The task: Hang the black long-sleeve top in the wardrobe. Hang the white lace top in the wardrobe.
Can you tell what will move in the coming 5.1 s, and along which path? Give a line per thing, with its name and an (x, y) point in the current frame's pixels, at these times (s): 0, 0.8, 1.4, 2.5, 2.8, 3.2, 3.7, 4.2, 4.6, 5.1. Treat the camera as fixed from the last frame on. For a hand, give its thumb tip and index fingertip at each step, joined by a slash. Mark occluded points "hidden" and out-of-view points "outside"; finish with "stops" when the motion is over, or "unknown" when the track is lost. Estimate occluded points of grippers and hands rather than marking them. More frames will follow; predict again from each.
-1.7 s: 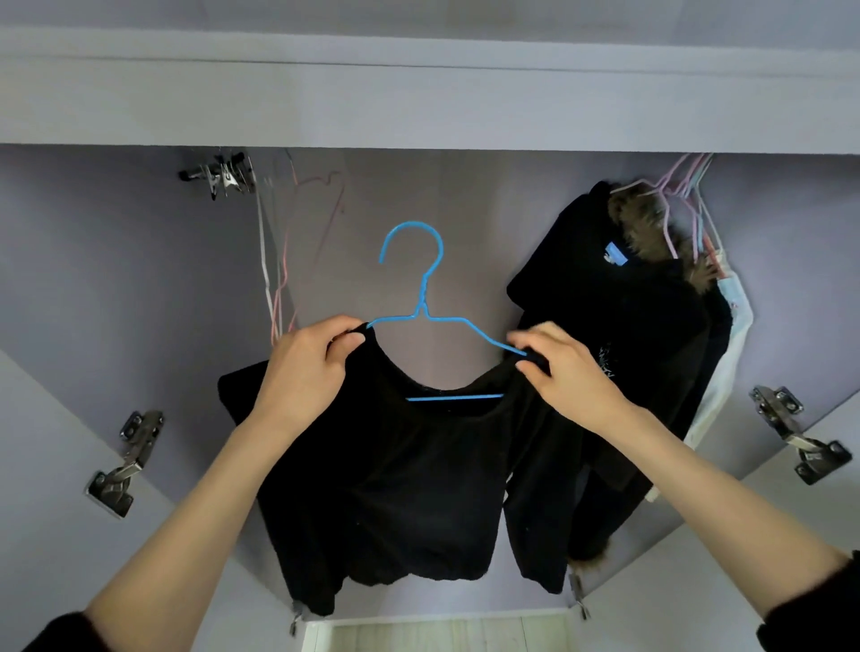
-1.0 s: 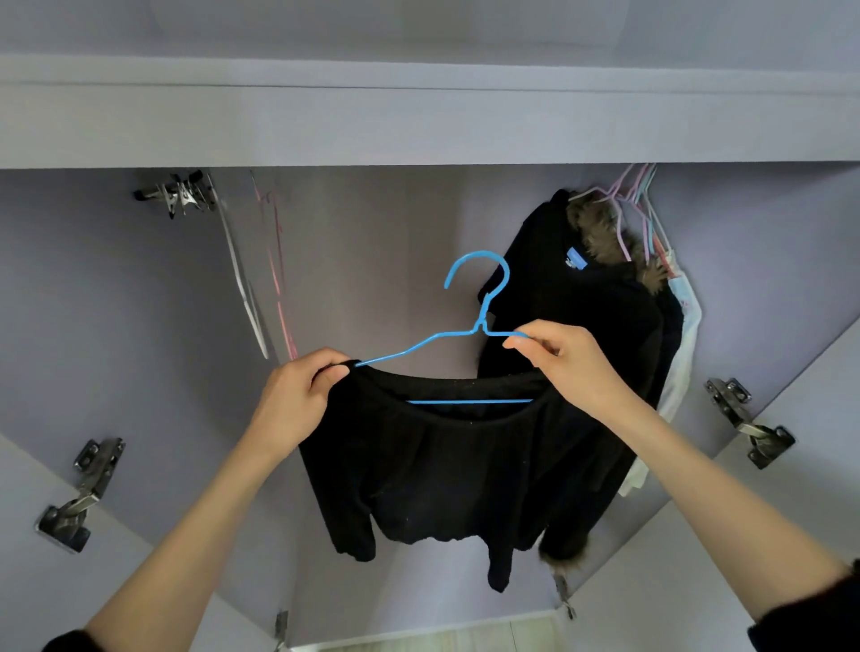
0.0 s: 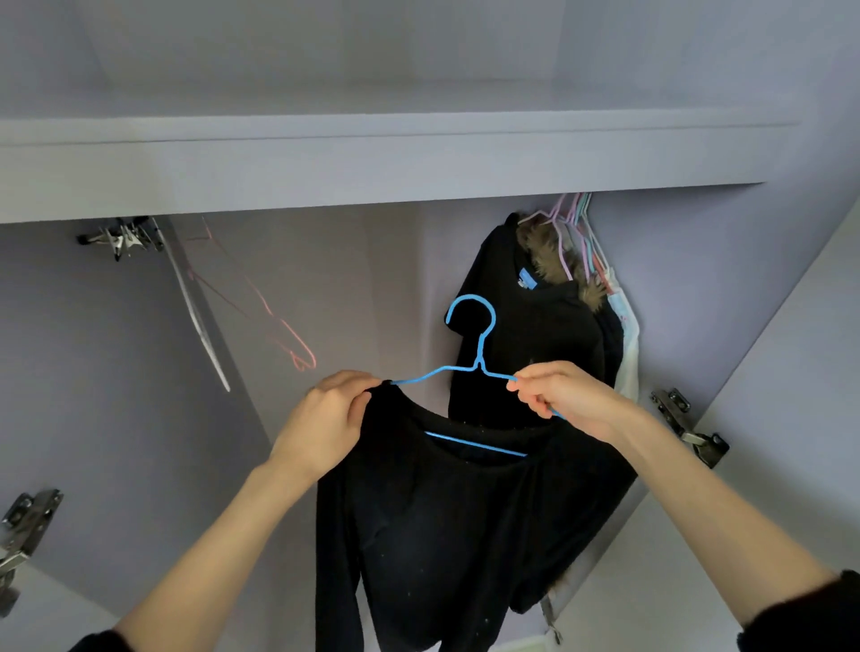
black long-sleeve top: (437, 524) (520, 375) (514, 361) (537, 520) hidden hidden hidden hidden hidden hidden
blue wire hanger: (477, 378) (542, 235) (547, 240) (564, 400) hidden hidden hidden hidden hidden hidden
left hand: (361, 391)/(378, 378) (366, 244)/(427, 152) (366, 242)/(430, 155) outside unknown
right hand: (515, 390)/(506, 396) (534, 263)/(523, 247) (536, 253)/(530, 238) outside unknown

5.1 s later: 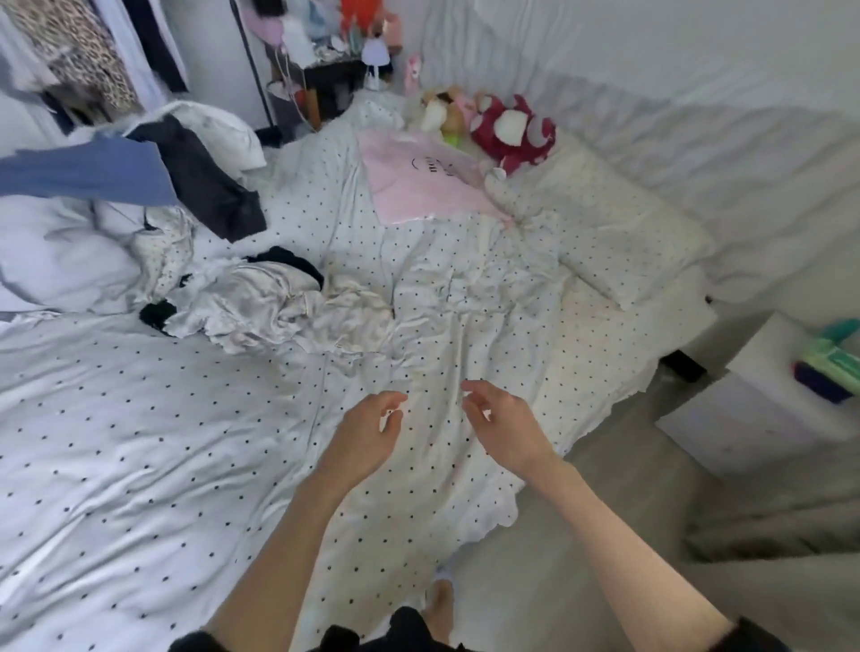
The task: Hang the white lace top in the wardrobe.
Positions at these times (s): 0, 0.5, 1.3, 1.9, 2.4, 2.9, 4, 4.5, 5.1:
white lace top: (262, 307) (262, 307) (307, 301) (301, 312) (284, 336) (340, 358) (370, 320) (345, 238) outside
left hand: (397, 410)/(407, 394) (375, 354)/(375, 338) (412, 356)/(412, 361) (288, 353)/(300, 306) (252, 332)/(256, 325) (343, 363)/(342, 355) (380, 353)/(382, 346) (295, 163)/(290, 123) unknown
right hand: (463, 401)/(457, 384) (421, 325)/(418, 311) (405, 323)/(402, 328) (413, 359)/(422, 351) (378, 329)/(377, 335) (337, 353)/(316, 333) (387, 300)/(402, 290) (287, 117)/(316, 126) unknown

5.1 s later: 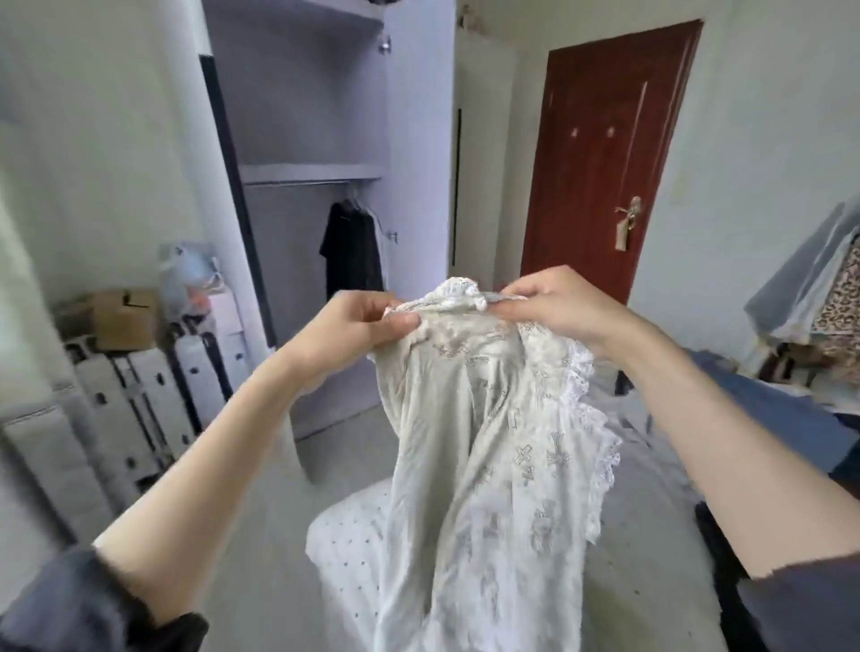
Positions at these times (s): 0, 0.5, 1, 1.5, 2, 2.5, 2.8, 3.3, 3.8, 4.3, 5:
white lace top: (484, 464) (258, 345) (225, 307) (222, 280) (286, 269) (369, 253) (363, 253) (331, 237) (318, 241) (316, 245) (300, 256)
left hand: (422, 319)/(412, 338) (224, 256)/(221, 271) (209, 245)/(208, 253) (215, 244)/(214, 239) (283, 258)/(289, 237) (358, 238)/(359, 242) (364, 221)/(363, 219) (328, 222)/(330, 219) (297, 225)/(296, 222) (278, 235)/(279, 234) (266, 247)/(267, 242)
right hand: (478, 311)/(487, 319) (278, 259)/(287, 268) (246, 247)/(250, 246) (246, 214)/(243, 216) (304, 199)/(299, 202) (386, 204)/(383, 208) (370, 230)/(372, 226) (342, 218)/(342, 218) (323, 217)/(324, 216) (321, 222)/(324, 219) (311, 233)/(308, 231)

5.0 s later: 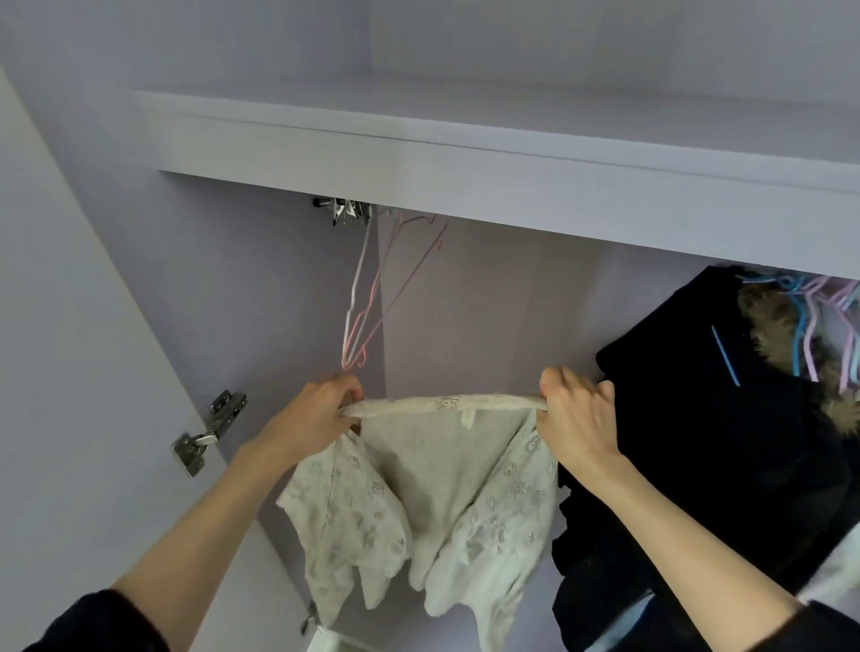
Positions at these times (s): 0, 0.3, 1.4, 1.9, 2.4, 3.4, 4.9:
white lace top: (430, 504) (386, 490) (299, 486) (357, 531) (378, 544) (407, 520) (461, 468)
pink hanger with white hook: (392, 280) (392, 280) (446, 297) (520, 421) (512, 483) (498, 485) (515, 450)
left hand: (350, 410)/(356, 403) (317, 399)/(320, 393) (310, 391)/(310, 394) (363, 448)/(364, 450) (371, 440)/(378, 444) (436, 427)/(448, 417) (462, 398)/(476, 385)
right hand: (553, 404)/(547, 389) (495, 395)/(490, 385) (429, 265)/(424, 258) (508, 380)/(509, 404) (545, 451)/(552, 487) (508, 435)/(522, 476) (525, 389)/(531, 434)

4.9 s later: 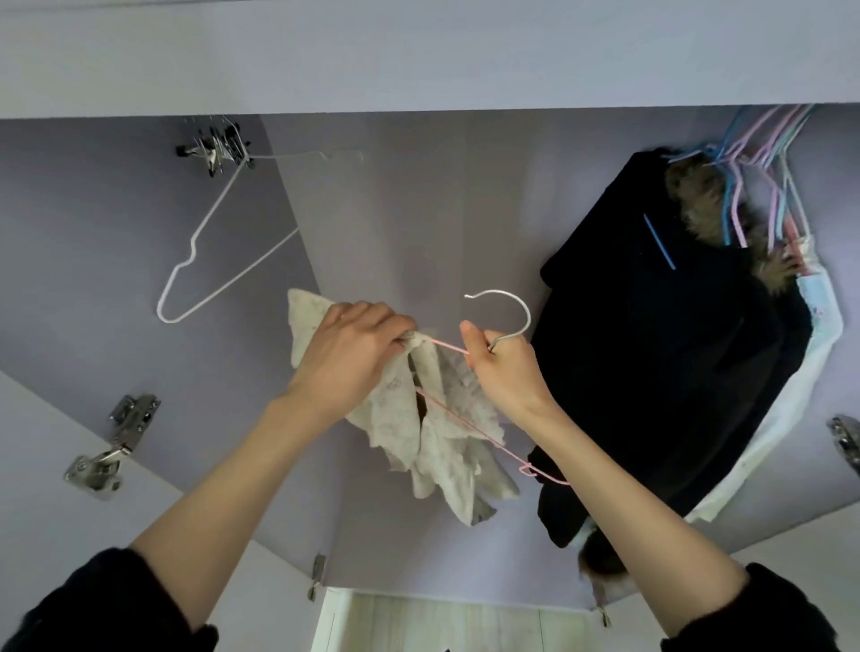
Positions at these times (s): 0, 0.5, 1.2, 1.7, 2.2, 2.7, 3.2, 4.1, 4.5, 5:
white lace top: (410, 417) (371, 437) (376, 450) (352, 417) (384, 425) (388, 421) (391, 402) (412, 421) (426, 443) (447, 448)
pink hanger with white hook: (470, 383) (467, 384) (438, 384) (365, 326) (398, 342) (398, 314) (393, 304) (412, 310) (445, 347) (496, 341)
left hand: (397, 343)/(410, 326) (374, 324)/(394, 321) (333, 339)/(356, 334) (257, 329)/(272, 310) (298, 355)/(315, 333) (318, 321)/(322, 308) (303, 310)/(313, 293) (325, 315)/(331, 302) (348, 342)/(361, 335) (337, 373)/(314, 317)
right hand: (463, 319)/(476, 364) (440, 392)/(422, 375) (430, 345)/(429, 342) (534, 341)/(520, 321) (519, 321)/(506, 296) (468, 342)/(476, 341) (499, 295)/(500, 308) (437, 297)/(435, 286) (432, 317)/(458, 346) (490, 302)/(494, 330)

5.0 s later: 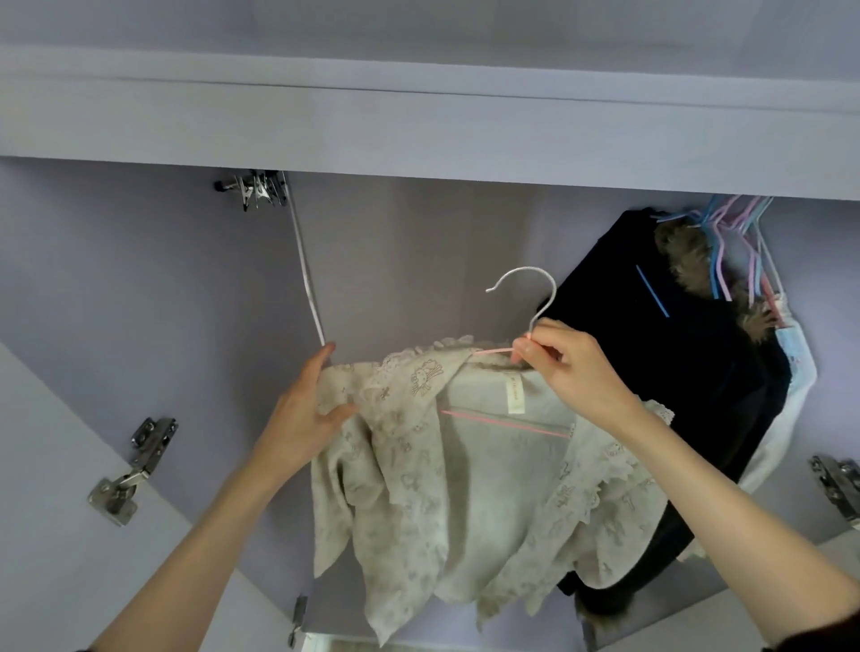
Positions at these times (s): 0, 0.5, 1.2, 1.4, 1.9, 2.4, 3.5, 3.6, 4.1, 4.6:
white lace top: (470, 477) (461, 476) (452, 488) (456, 494) (435, 462) (419, 436) (440, 429) (444, 429) (442, 437) (498, 469)
pink hanger with white hook: (517, 376) (524, 396) (467, 412) (483, 400) (454, 368) (398, 330) (457, 329) (463, 329) (475, 331) (509, 371)
left hand: (360, 402)/(340, 347) (329, 354)/(335, 352) (405, 347)/(417, 349) (412, 367)/(423, 370) (375, 350)/(386, 345) (322, 327)/(331, 311) (377, 313)/(391, 300) (380, 313)/(397, 303) (389, 304)/(406, 291) (436, 351)/(450, 347)
right hand: (513, 340)/(516, 366) (525, 364)/(526, 388) (465, 387)/(481, 404) (480, 371)/(496, 395) (552, 342)/(533, 336) (589, 372)/(614, 401) (554, 338)/(570, 368) (574, 334)/(572, 354) (557, 361)/(545, 351) (593, 386)/(590, 384)

